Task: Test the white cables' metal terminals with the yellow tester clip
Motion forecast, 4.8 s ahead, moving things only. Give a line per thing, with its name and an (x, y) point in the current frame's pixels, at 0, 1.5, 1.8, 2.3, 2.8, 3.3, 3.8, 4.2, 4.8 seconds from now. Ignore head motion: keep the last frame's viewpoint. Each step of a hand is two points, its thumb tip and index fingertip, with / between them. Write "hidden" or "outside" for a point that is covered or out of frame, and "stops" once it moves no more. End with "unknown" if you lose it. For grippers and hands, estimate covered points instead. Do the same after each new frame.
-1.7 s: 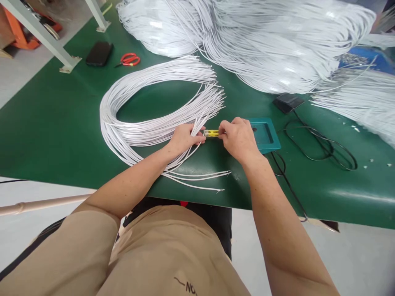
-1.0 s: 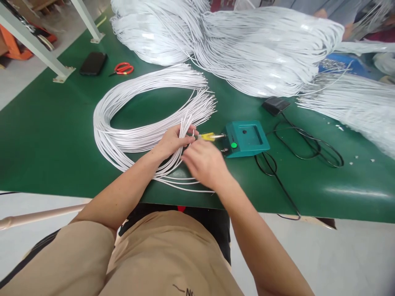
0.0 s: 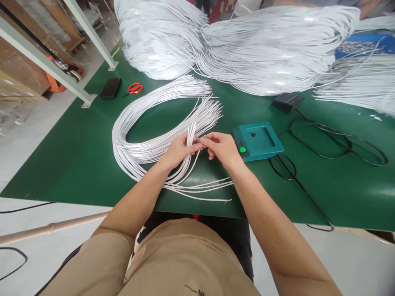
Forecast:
left hand: (204, 147)/(198, 142) (201, 141)/(199, 132) (202, 142)/(203, 135) (203, 142)/(203, 130) (202, 142)/(203, 134) (202, 143)/(200, 134) (202, 143)/(200, 133) (203, 145)/(199, 137) (203, 145)/(200, 137)
right hand: (200, 139)/(202, 142) (201, 135)/(202, 136) (202, 137)/(206, 141) (204, 127)/(204, 140) (203, 137)/(202, 139) (203, 137)/(202, 141) (209, 132)/(206, 138) (205, 133)/(204, 140) (208, 139)/(207, 142)

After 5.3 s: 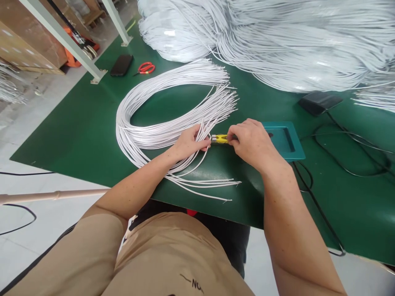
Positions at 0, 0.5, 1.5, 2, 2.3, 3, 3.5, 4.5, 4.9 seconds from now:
left hand: (210, 142)/(207, 137) (210, 144)/(208, 139) (208, 140)/(208, 136) (212, 142)/(210, 135) (215, 139)/(206, 137) (214, 137)/(209, 139) (213, 138)/(214, 126) (212, 143)/(212, 133) (211, 144)/(212, 135)
right hand: (236, 138)/(230, 143) (236, 136)/(230, 141) (191, 166)/(195, 170) (213, 131)/(214, 133) (215, 129)/(215, 136) (216, 129)/(215, 130) (219, 127)/(217, 132) (235, 137)/(229, 140) (236, 133)/(234, 131)

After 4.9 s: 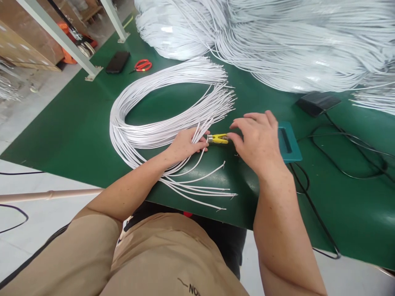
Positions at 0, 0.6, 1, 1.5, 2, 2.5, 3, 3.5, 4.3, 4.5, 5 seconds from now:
left hand: (208, 144)/(209, 135) (205, 140)/(206, 128) (205, 136)/(205, 134) (209, 141)/(206, 136) (210, 146)/(200, 139) (210, 138)/(200, 137) (207, 139)/(203, 138) (204, 137)/(196, 136) (207, 140)/(208, 129) (207, 142)/(207, 131) (205, 143)/(205, 134)
right hand: (232, 133)/(231, 131) (215, 137)/(215, 135) (188, 169)/(192, 175) (208, 134)/(207, 133) (206, 132)/(209, 137) (209, 130)/(208, 130) (210, 130)/(210, 132) (209, 132)/(212, 136) (220, 135)/(220, 133) (228, 139)/(227, 140) (230, 136)/(225, 138)

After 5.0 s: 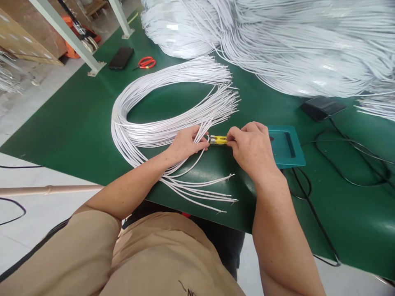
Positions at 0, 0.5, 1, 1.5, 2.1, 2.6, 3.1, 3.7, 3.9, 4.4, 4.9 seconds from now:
left hand: (208, 144)/(207, 135) (211, 144)/(209, 136) (210, 143)/(208, 134) (210, 146)/(209, 138) (207, 140)/(207, 133) (208, 134)/(210, 130) (214, 141)/(206, 139) (216, 143)/(205, 141) (215, 142)/(205, 141) (210, 140)/(203, 138) (209, 139)/(200, 137)
right hand: (233, 138)/(228, 140) (217, 137)/(210, 134) (228, 141)/(224, 142) (234, 139)/(226, 141) (217, 139)/(215, 136) (195, 161)/(197, 169) (214, 129)/(216, 133) (220, 123)/(214, 131) (217, 124)/(215, 136) (217, 126)/(212, 129) (216, 135)/(214, 137)

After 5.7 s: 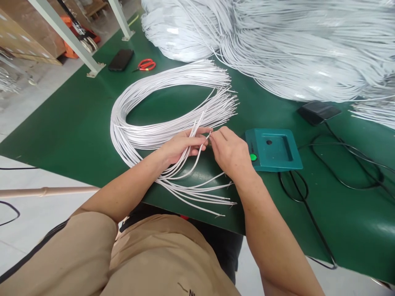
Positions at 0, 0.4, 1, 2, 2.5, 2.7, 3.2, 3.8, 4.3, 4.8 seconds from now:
left hand: (207, 141)/(211, 132) (209, 145)/(210, 132) (209, 149)/(211, 138) (206, 139)/(207, 135) (210, 143)/(211, 137) (212, 148)/(206, 142) (212, 146)/(202, 141) (212, 144)/(201, 141) (211, 142)/(199, 139) (211, 143)/(197, 141)
right hand: (216, 138)/(212, 143) (229, 143)/(224, 140) (230, 141)/(223, 142) (188, 172)/(194, 177) (212, 134)/(214, 139) (211, 134)/(214, 140) (215, 132)/(213, 130) (216, 134)/(214, 136) (218, 138)/(213, 132) (214, 134)/(211, 135)

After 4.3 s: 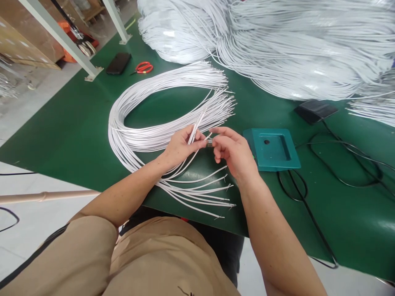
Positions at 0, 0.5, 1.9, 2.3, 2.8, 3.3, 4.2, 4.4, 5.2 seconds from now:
left hand: (208, 143)/(196, 140) (209, 144)/(195, 142) (206, 143)/(193, 140) (207, 146)/(194, 141) (208, 147)/(203, 138) (205, 147)/(211, 134) (206, 145)/(209, 133) (206, 144)/(207, 134) (208, 147)/(206, 137)
right hand: (215, 138)/(210, 133) (211, 136)/(208, 137) (212, 134)/(209, 142) (217, 124)/(209, 136) (204, 138)/(205, 144) (213, 142)/(212, 150) (206, 138)/(206, 144) (210, 138)/(206, 143) (229, 143)/(223, 146)

